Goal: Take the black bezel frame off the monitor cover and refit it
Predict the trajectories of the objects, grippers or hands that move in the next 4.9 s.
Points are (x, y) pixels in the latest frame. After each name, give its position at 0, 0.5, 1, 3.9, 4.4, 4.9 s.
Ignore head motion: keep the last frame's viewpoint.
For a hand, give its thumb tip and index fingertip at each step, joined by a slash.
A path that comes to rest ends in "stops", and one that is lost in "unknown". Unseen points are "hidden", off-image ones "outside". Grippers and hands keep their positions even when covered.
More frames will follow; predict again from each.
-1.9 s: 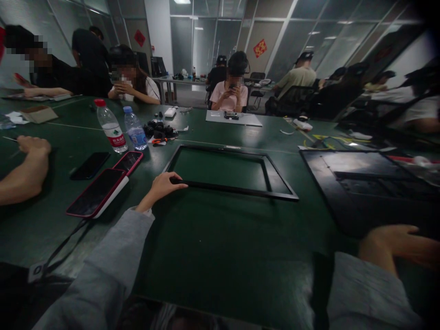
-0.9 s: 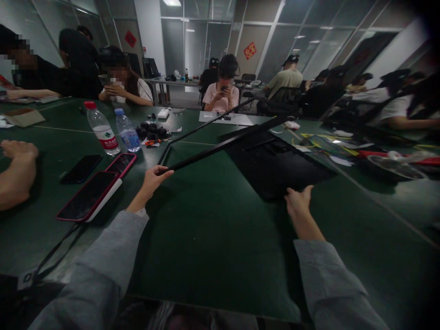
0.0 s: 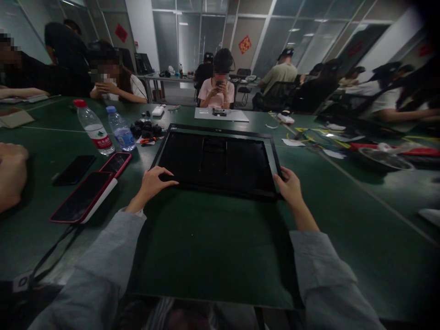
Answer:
black bezel frame: (219, 159) (217, 162) (216, 162) hidden (302, 135) (219, 151)
black monitor back cover: (217, 163) (217, 164) (216, 164) (354, 180) stops
left hand: (177, 183)/(171, 177) (178, 187)/(174, 182) (167, 170)/(163, 162) (147, 167)/(149, 164) (153, 168)/(150, 169) (157, 166)/(151, 158)

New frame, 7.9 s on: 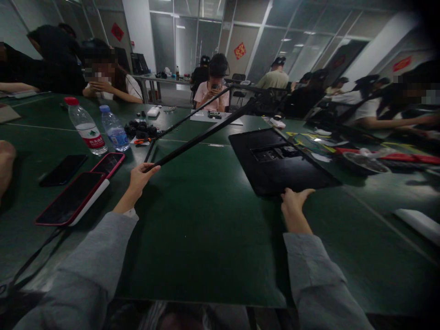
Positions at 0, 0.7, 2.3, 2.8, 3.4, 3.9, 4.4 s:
black bezel frame: (205, 124) (211, 151) (209, 163) stops
black monitor back cover: (278, 161) (209, 163) stops
left hand: (161, 167)/(154, 166) (168, 177)/(161, 173) unknown
right hand: (279, 182)/(305, 174) (280, 164)/(269, 165) (256, 182)/(263, 174) (260, 182)/(264, 172) (262, 180)/(264, 172) stops

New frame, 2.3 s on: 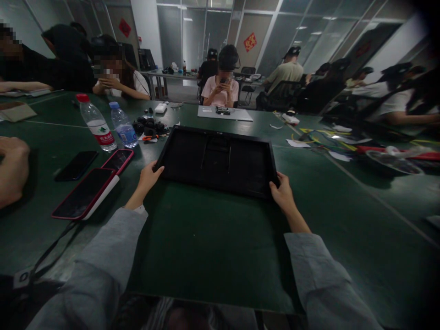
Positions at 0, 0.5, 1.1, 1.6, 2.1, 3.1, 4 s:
right hand: (268, 182)/(275, 173) (272, 182)/(277, 171) (274, 179)/(276, 171) (271, 177)/(276, 170) (272, 177)/(275, 170) (273, 179)/(274, 169) (264, 176)/(269, 166)

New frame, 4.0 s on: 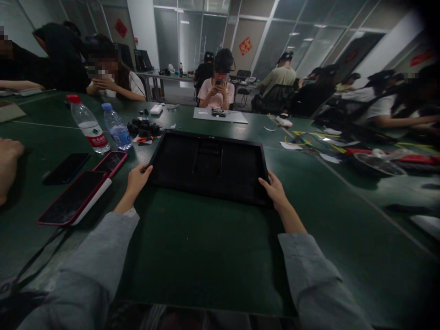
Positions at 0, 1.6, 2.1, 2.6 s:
black bezel frame: (209, 165) hidden (321, 150) (231, 151)
black monitor back cover: (209, 167) (343, 183) stops
left hand: (151, 167)/(150, 165) (148, 170)/(146, 170) (149, 169)/(145, 171) (155, 165)/(145, 155)

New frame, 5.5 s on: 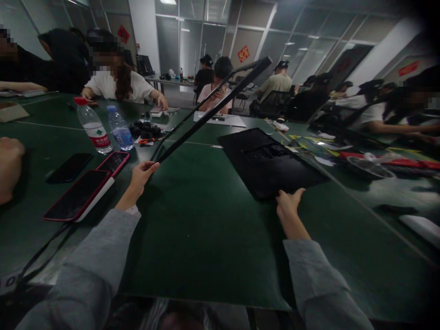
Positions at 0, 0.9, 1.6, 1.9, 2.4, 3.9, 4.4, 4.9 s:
black bezel frame: (210, 112) (215, 159) (213, 162) (213, 163) (206, 166) (283, 166) (304, 166) (336, 165)
black monitor back cover: hidden (214, 164) (213, 163) (213, 165) (206, 167) (283, 168) (303, 173) (333, 182)
left hand: (161, 164)/(155, 165) (175, 180)/(170, 175) (175, 182)/(172, 177) (164, 170)/(161, 160) (154, 166)/(150, 165) (152, 169)/(150, 170) stops

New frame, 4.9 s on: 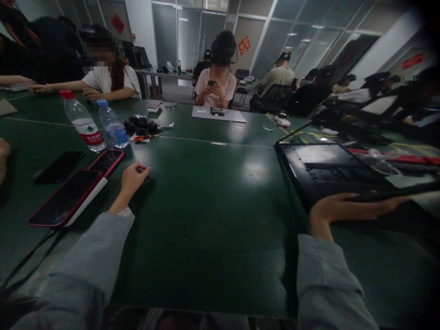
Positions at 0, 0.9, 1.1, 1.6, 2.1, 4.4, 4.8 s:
black bezel frame: (344, 163) (218, 150) (206, 163) (206, 166) (206, 168) (212, 112) (216, 134)
black monitor back cover: (340, 180) (340, 180) (340, 180) (340, 180) (340, 180) (253, 157) (212, 160)
left hand: (149, 169)/(146, 170) (152, 164)/(150, 156) (150, 167)/(152, 166) (151, 170)/(150, 166) (153, 169)/(150, 168) (158, 163)/(152, 162) (164, 169)/(157, 165)
right hand: (356, 202)/(399, 199) (269, 172)/(286, 163) (259, 179)/(267, 170) (260, 180)/(260, 172) (259, 181)/(261, 173) (269, 178)/(282, 166) (273, 171)/(278, 163)

